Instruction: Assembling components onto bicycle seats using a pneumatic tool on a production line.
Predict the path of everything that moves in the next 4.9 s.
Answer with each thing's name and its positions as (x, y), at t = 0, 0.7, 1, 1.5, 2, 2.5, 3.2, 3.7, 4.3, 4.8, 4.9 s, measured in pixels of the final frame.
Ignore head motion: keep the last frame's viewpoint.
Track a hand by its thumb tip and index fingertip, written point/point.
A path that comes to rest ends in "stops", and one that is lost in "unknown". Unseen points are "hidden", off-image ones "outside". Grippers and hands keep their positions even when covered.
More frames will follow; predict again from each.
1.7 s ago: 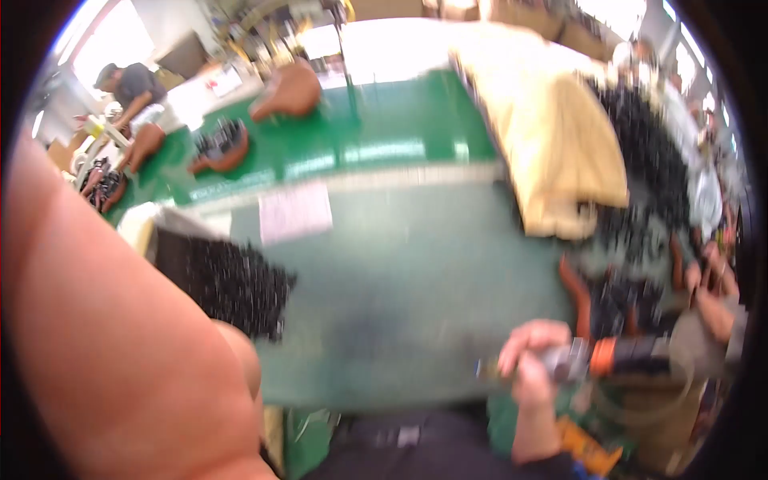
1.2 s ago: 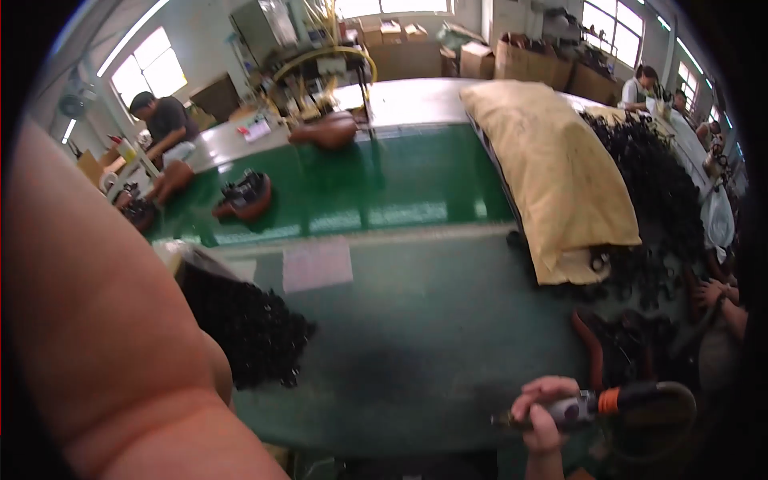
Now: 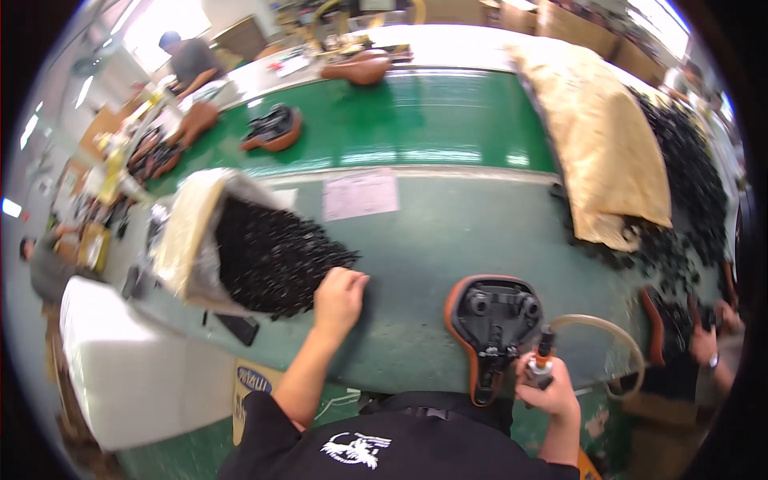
pneumatic screwdriver: (540, 367) (589, 387) (599, 397) (584, 365) (513, 343) (511, 333) (594, 371) (607, 392) (623, 400) (632, 381) (625, 373)
small black screw: hidden (465, 365) (469, 365) (507, 300) hidden hidden hidden hidden hidden hidden hidden
small black screw: hidden hidden hidden hidden hidden hidden hidden hidden (500, 357) (581, 313) (576, 308)
left hand: (363, 279)/(358, 277) (459, 365)/(473, 358) (464, 368)/(478, 363) (482, 317)/(477, 286) (485, 315)/(481, 295) (482, 325)/(475, 297) (334, 297)/(327, 295) (448, 321)/(462, 318) (496, 359)/(505, 356) (494, 313)/(526, 285) (491, 317)/(523, 297)
right hand: (518, 390)/(521, 376) (540, 398)/(573, 373) (544, 408)/(577, 386) (535, 358)/(564, 338) (477, 326)/(486, 311) (472, 325)/(477, 304) (562, 382)/(594, 360) (578, 408)/(611, 389) (582, 415)/(613, 400) (593, 379)/(626, 358) (587, 366)/(617, 343)

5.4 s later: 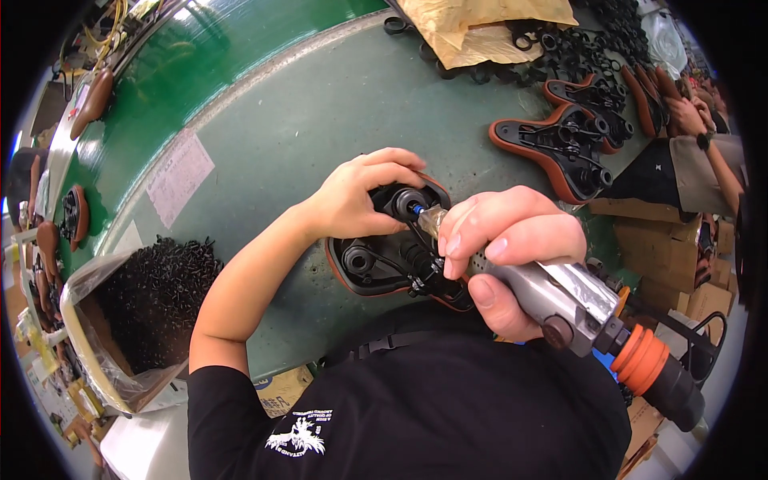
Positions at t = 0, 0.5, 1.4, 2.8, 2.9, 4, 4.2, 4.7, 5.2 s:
pneumatic screwdriver: (552, 298) (508, 264) (587, 190) (551, 394) (556, 386) (501, 366) (445, 362) (346, 344) (330, 344)
brown bicycle seat: (396, 242) (377, 250) (80, 170) stops
brown bicycle seat: (558, 146) (558, 146) (563, 142) (371, 240) (371, 240) (376, 236) stops
small black screw: hidden hidden hidden (377, 313) (377, 313) (307, 299) (284, 296) hidden hidden
left hand: (401, 224)/(406, 190) (402, 225)/(406, 199) (184, 208)/(181, 203) (372, 313)/(386, 299) (373, 314)/(393, 305) (351, 240)/(325, 215) (351, 238)/(323, 215) (358, 240)/(328, 217) (351, 246)/(326, 226)
right hand: (472, 286)/(502, 251) (416, 240)/(428, 228) (557, 179)/(567, 177) (486, 404)/(522, 375) (490, 400)/(528, 370) (437, 351)/(452, 323) (389, 343)/(408, 317) (317, 318)/(327, 291) (301, 316)/(285, 296)

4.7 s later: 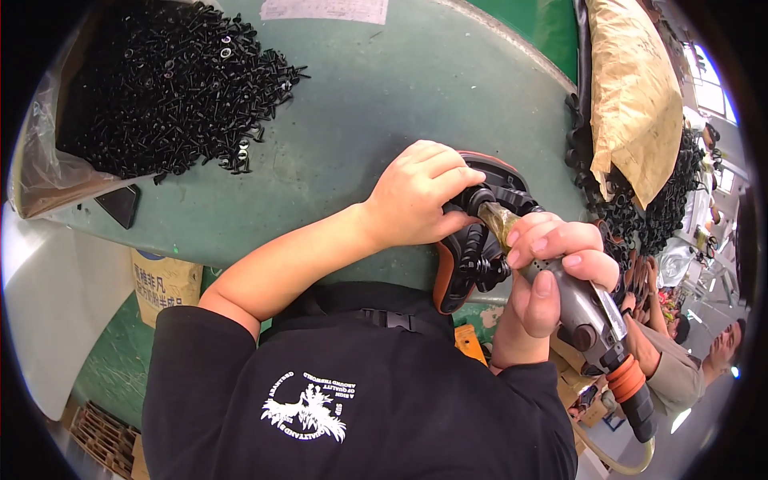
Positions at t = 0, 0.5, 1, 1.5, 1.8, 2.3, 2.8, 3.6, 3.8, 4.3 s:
pneumatic screwdriver: (581, 312) (571, 307) (605, 359) (608, 400) (613, 401) (627, 368) (600, 324) (604, 335) (590, 304) (554, 252)
brown bicycle seat: (478, 222) (475, 225) (472, 223) (472, 223) (472, 223) (479, 233) (482, 242) (487, 207) outside hidden
brown bicycle seat: (608, 257) (608, 257) (608, 257) (608, 257) (608, 257) (608, 257) (608, 257) (608, 257) (608, 257) (544, 211)
small black screw: hidden hidden hidden (496, 295) (500, 298) (618, 290) hidden hidden hidden hidden
left hand: (462, 212)/(479, 178) (452, 210)/(468, 182) (255, 146)/(253, 135) (486, 293)/(502, 289) (498, 302)/(508, 296) (480, 209)/(517, 195) (482, 227)/(500, 206) (464, 162)/(493, 145) outside (273, 115)/(266, 104)
right hand: (541, 276)/(576, 264) (508, 260)/(543, 240) (580, 348)/(607, 336) (585, 410)/(612, 402) (583, 403)/(609, 394) (605, 346)/(631, 339) (565, 280)/(597, 274) (593, 310)/(604, 305) (578, 284)/(582, 286) (527, 260)/(531, 249)

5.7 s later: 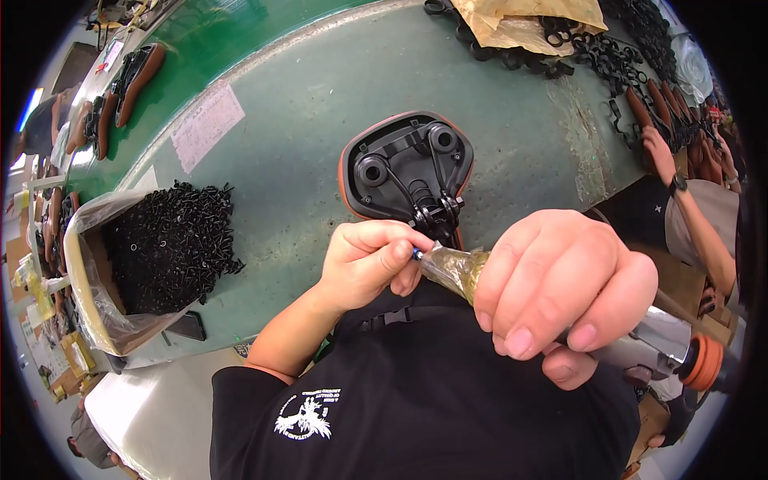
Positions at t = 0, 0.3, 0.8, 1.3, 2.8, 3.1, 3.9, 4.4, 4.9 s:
pneumatic screwdriver: (600, 326) (612, 317) (457, 239) (390, 232) (619, 330) (625, 310) (524, 249) (518, 181) (624, 190)
brown bicycle seat: (408, 178) (408, 178) (407, 187) (404, 190) (408, 188) (408, 188) (399, 205) (401, 213) (215, 81)
small black screw: (409, 251) (418, 201) (306, 193) hidden hidden hidden hidden hidden hidden
small black screw: hidden hidden hidden hidden (430, 254) (433, 243) (397, 148) hidden hidden
left hand: (402, 243)/(431, 249) (384, 210)/(361, 162) (382, 185)/(359, 155) (382, 183)/(361, 155) (430, 265)/(438, 245) (427, 253)/(444, 233) (416, 183)/(421, 157) (424, 187)/(419, 158) (189, 94)/(181, 92)
right hand: (535, 376)/(576, 342) (557, 345)/(603, 299) (408, 246)/(421, 183) (353, 217)/(364, 184) (580, 356)/(624, 326) (579, 338)/(621, 305) (449, 220)/(465, 195) (435, 167)/(443, 150) (594, 176)/(601, 162)

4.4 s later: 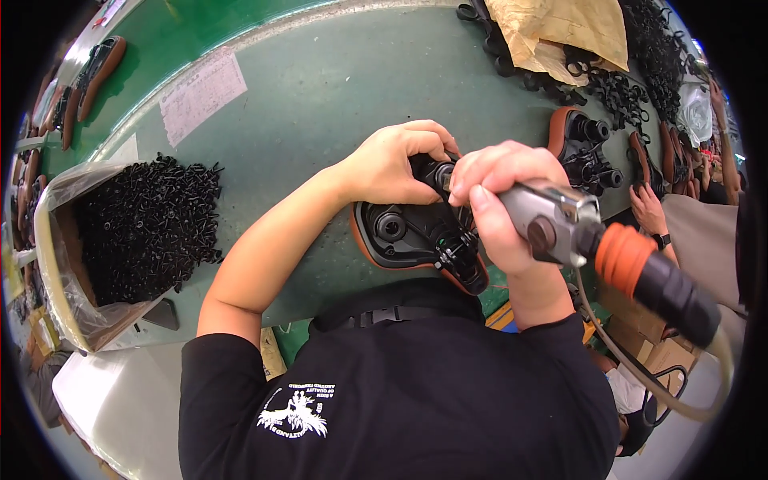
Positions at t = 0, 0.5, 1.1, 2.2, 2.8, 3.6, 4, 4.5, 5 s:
pneumatic screwdriver: (552, 222) (618, 227) (543, 180) (596, 375) (594, 364) (626, 327) (637, 312) (629, 314) (543, 321)
brown bicycle seat: (418, 226) (217, 47) (99, 38) stops
brown bicycle seat: (581, 150) (581, 150) (530, 153) (408, 204) (413, 197) (423, 192) (433, 199) (421, 192) (407, 199)
small black screw: hidden hidden hidden (383, 252) (436, 250) (520, 206) (562, 210) (524, 221) (351, 234)
left hand: (432, 196)/(432, 166) (187, 58)/(178, 55) (213, 209)/(206, 204) (372, 252)/(390, 240) (375, 219)/(358, 168) (394, 196)/(378, 159) (447, 171)/(436, 143) (375, 222)/(387, 144) (374, 193)/(366, 161)
right hand: (472, 190)/(487, 178) (594, 210)/(602, 199) (510, 186)/(516, 170) (534, 378)/(599, 353) (535, 357)/(591, 348) (606, 326)/(638, 311) (616, 311)/(646, 296) (606, 321)/(635, 301) (521, 306)/(548, 277)

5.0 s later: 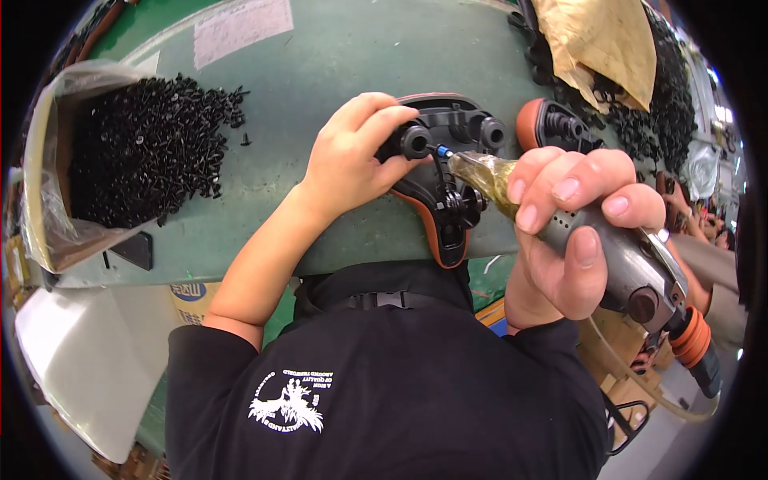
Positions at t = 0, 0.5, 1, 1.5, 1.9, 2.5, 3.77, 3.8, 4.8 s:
pneumatic screwdriver: (612, 258) (502, 225) (494, 177) (612, 296) (644, 344) (650, 340) (583, 193) (582, 194) (526, 166)
brown bicycle seat: (438, 166) (443, 168) (445, 173) (434, 172) (434, 172) (434, 172) (434, 201) (436, 201) outside
brown bicycle seat: (554, 132) (554, 132) (554, 132) (554, 132) (554, 132) (554, 132) (554, 132) (554, 132) (535, 129)
small black screw: hidden hidden hidden hidden (404, 184) (470, 217) hidden hidden hidden
left hand: (407, 152)/(412, 115) (412, 155)/(401, 110) (412, 160)/(406, 126) (251, 156)/(241, 145) (388, 184)/(401, 164) (476, 251)/(493, 211) (451, 170)/(459, 144) (451, 170)/(459, 144) (227, 150)/(214, 141)
right hand: (585, 250)/(626, 208) (455, 191)/(502, 153) (424, 149)/(437, 125) (571, 284)/(616, 257) (614, 360)/(656, 347) (609, 345)/(649, 330) (510, 159)/(534, 140) (509, 159)/(533, 134) (488, 184)/(494, 168)

